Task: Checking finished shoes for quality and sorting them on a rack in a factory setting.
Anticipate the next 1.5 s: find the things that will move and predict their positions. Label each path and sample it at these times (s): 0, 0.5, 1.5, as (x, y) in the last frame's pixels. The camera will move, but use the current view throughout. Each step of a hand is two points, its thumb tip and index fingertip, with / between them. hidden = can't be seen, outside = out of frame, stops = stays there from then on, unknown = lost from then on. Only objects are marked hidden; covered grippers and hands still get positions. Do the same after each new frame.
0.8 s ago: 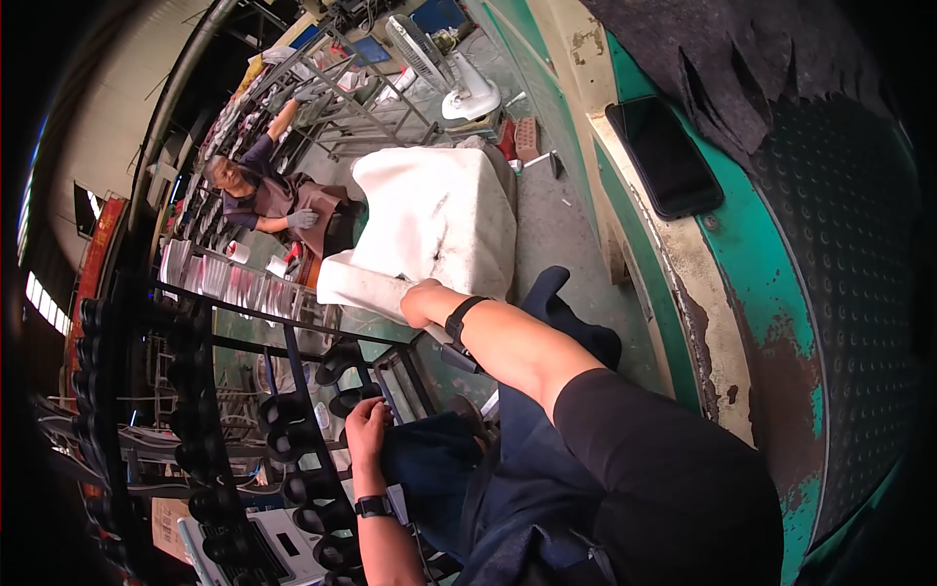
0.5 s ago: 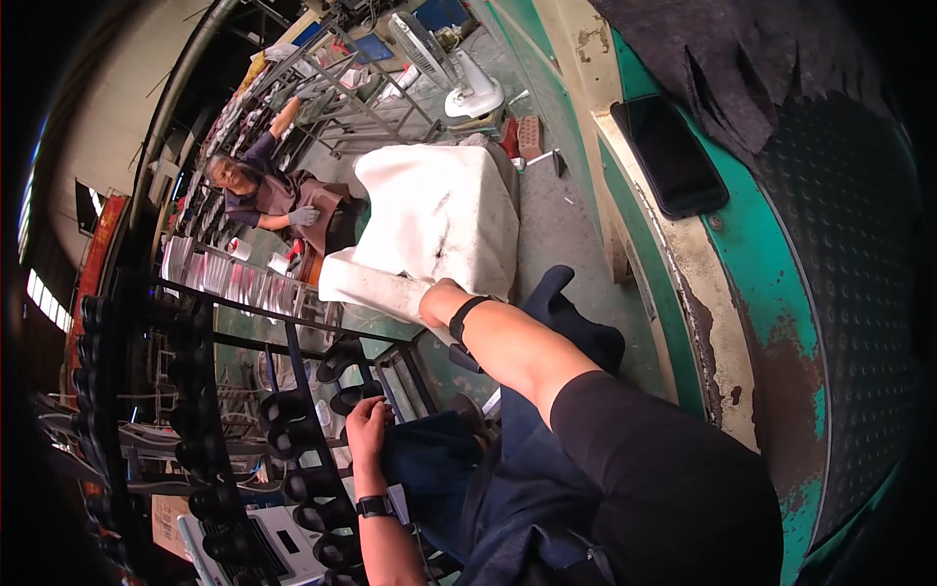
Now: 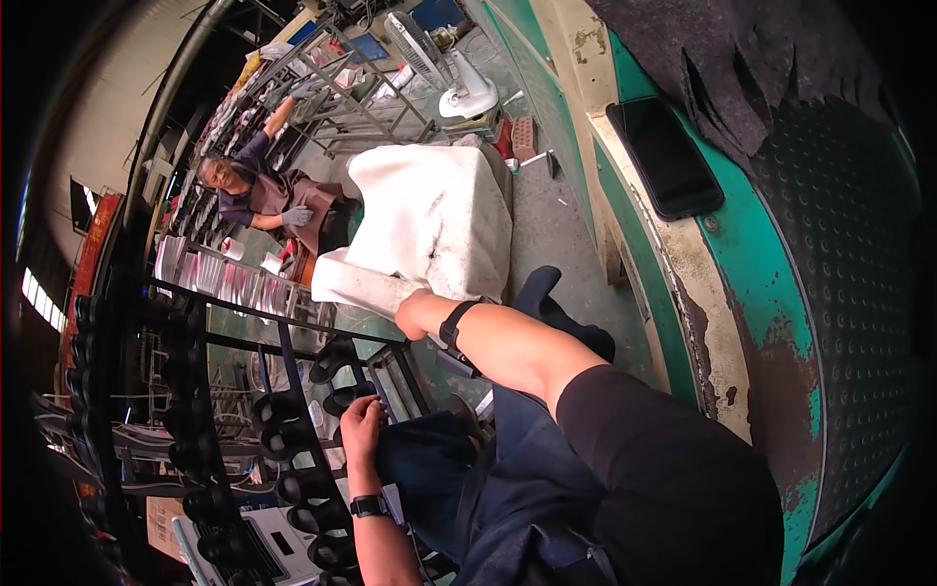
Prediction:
right hand: (423, 331)/(422, 329) (402, 341)/(401, 337) (435, 316)/(431, 314)

